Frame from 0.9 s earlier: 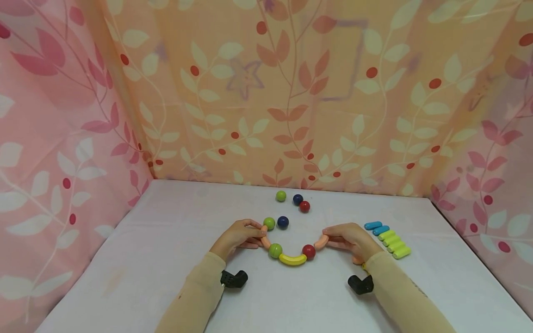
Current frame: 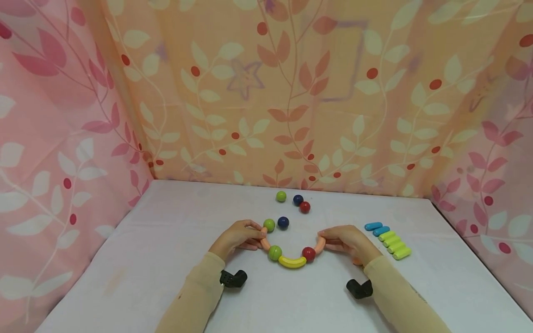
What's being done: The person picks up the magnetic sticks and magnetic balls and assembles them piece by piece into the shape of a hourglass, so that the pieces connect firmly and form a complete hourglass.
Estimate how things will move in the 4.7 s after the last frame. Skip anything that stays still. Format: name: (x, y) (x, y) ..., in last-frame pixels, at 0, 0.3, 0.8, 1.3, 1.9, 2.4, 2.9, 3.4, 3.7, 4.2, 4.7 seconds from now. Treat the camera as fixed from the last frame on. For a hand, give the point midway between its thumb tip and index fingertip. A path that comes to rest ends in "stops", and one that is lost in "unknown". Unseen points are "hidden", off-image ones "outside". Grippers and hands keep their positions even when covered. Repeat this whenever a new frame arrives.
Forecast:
pink curved magnetic stick: (321, 244) (320, 245) (316, 242) (311, 239) (307, 239) (304, 241) stops
green magnetic ball: (275, 253) (274, 255) (273, 258) (272, 260) stops
green magnetic ball: (269, 225) (269, 226) (270, 229) (272, 230) (276, 232) (279, 234) (282, 235) (283, 236) stops
left hand: (264, 234) (262, 234) (265, 235) (267, 237) (270, 237) (272, 239) (274, 240) (274, 242) (274, 243) (275, 242) (271, 247)
right hand: (321, 234) (320, 240) (317, 239) (312, 237) (310, 238) (307, 240) (306, 241) (304, 242) (304, 242) (304, 242) (307, 247)

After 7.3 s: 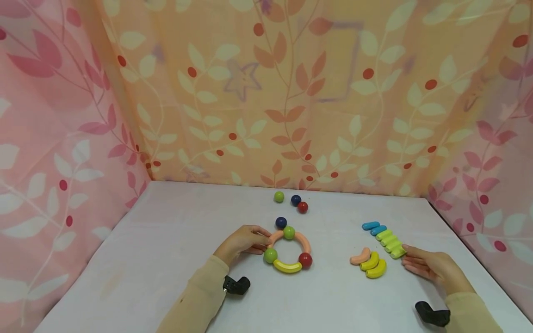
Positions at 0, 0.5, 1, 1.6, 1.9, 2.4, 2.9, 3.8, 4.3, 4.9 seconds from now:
lime straight magnetic stick: (398, 253) (398, 252) (379, 248) (358, 244) (326, 243) (309, 246) (306, 248) stops

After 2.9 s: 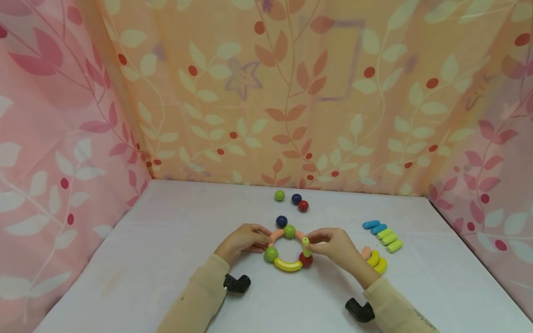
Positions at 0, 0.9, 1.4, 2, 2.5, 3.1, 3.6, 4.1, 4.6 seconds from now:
lime straight magnetic stick: (395, 246) (395, 246) (395, 246) (395, 246) (395, 246) (392, 246) (392, 247) (394, 248) (349, 233)
right hand: (304, 244) (334, 226) (379, 228) (400, 235) (409, 241) (399, 241) (399, 243) (399, 242) (353, 229)

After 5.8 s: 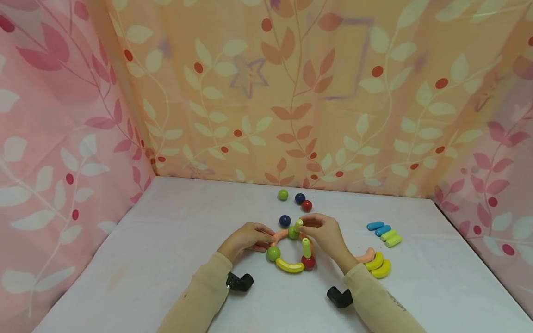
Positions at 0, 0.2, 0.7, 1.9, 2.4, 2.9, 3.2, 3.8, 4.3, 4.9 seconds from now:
pink curved magnetic stick: (309, 241) (309, 241) (308, 242) (300, 234) (297, 229) (292, 227) stops
pink curved magnetic stick: (279, 236) (279, 236) (280, 238) (276, 249) stops
yellow curved magnetic stick: (290, 266) (290, 266) (290, 270) (306, 264) (307, 258) (308, 252) stops
green magnetic ball: (273, 253) (273, 253) (275, 256) (286, 263) (289, 263) (293, 260) stops
green magnetic ball: (293, 232) (293, 232) (294, 234) (284, 234) (279, 232) stops
red magnetic ball: (309, 263) (309, 263) (310, 264) (314, 248) (310, 242) (307, 235) stops
lime straight magnetic stick: (306, 247) (306, 247) (308, 249) (311, 238) (308, 231) (305, 227) stops
lime straight magnetic stick: (297, 227) (297, 227) (297, 229) (288, 226) (284, 225) stops
right hand: (298, 224) (297, 225) (314, 247) (316, 248) (314, 241) (311, 235) (333, 223) (396, 231) (408, 237) (402, 239)

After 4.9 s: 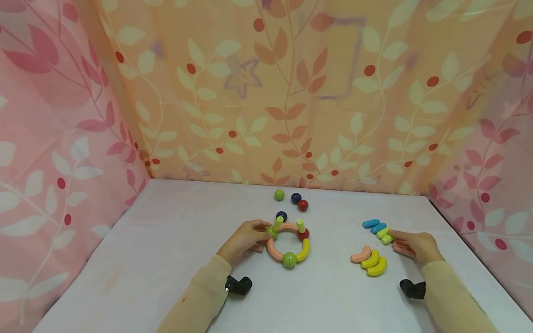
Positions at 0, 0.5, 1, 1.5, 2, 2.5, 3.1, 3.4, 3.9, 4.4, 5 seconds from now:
pink curved magnetic stick: (289, 227) (289, 227) (289, 227) (289, 227) (289, 227) (289, 227) (289, 227) (287, 229) (287, 228) (278, 232) hidden
pink curved magnetic stick: (273, 251) (273, 251) (273, 251) (273, 251) (273, 251) (273, 251) (273, 251) (277, 258) (282, 258) (286, 258) (287, 259)
green magnetic ball: (289, 260) (289, 260) (289, 260) (289, 260) (289, 260) (289, 260) (289, 260) (296, 265) (301, 260) (305, 255) (305, 253)
green magnetic ball: (272, 232) (272, 232) (272, 232) (272, 232) (272, 232) (272, 232) (272, 232) (272, 240) (271, 243) (271, 244) (272, 248)
red magnetic ball: (303, 234) (303, 234) (303, 234) (303, 234) (303, 234) (303, 234) (302, 233) (302, 232) (298, 230) (293, 227) (292, 224)
lime straight magnetic stick: (388, 239) (389, 241) (382, 240) (340, 234) (305, 242) (295, 244) (292, 246) (297, 247) (302, 244) (304, 238) (300, 236)
left hand: (271, 233) (271, 233) (271, 233) (271, 233) (271, 233) (271, 233) (271, 234) (269, 241) (279, 235) (281, 233) (285, 231)
right hand: (397, 237) (398, 238) (386, 236) (343, 230) (307, 237) (296, 240) (292, 243) (294, 248) (298, 244) (300, 236) (297, 233)

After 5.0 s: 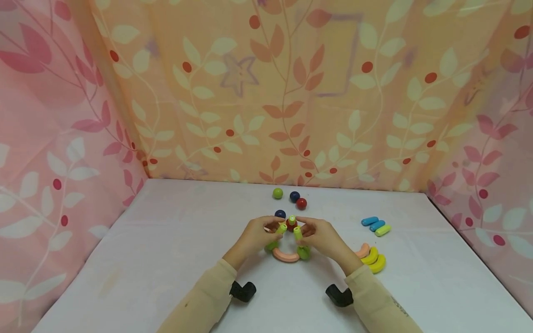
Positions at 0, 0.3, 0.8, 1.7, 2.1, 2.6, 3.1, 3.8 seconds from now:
left hand: (284, 230) (285, 230) (285, 231) (285, 232) (284, 231) (274, 236) (280, 236) (282, 236)
right hand: (296, 232) (295, 231) (293, 232) (293, 232) (293, 232) (302, 242) (297, 237) (296, 234)

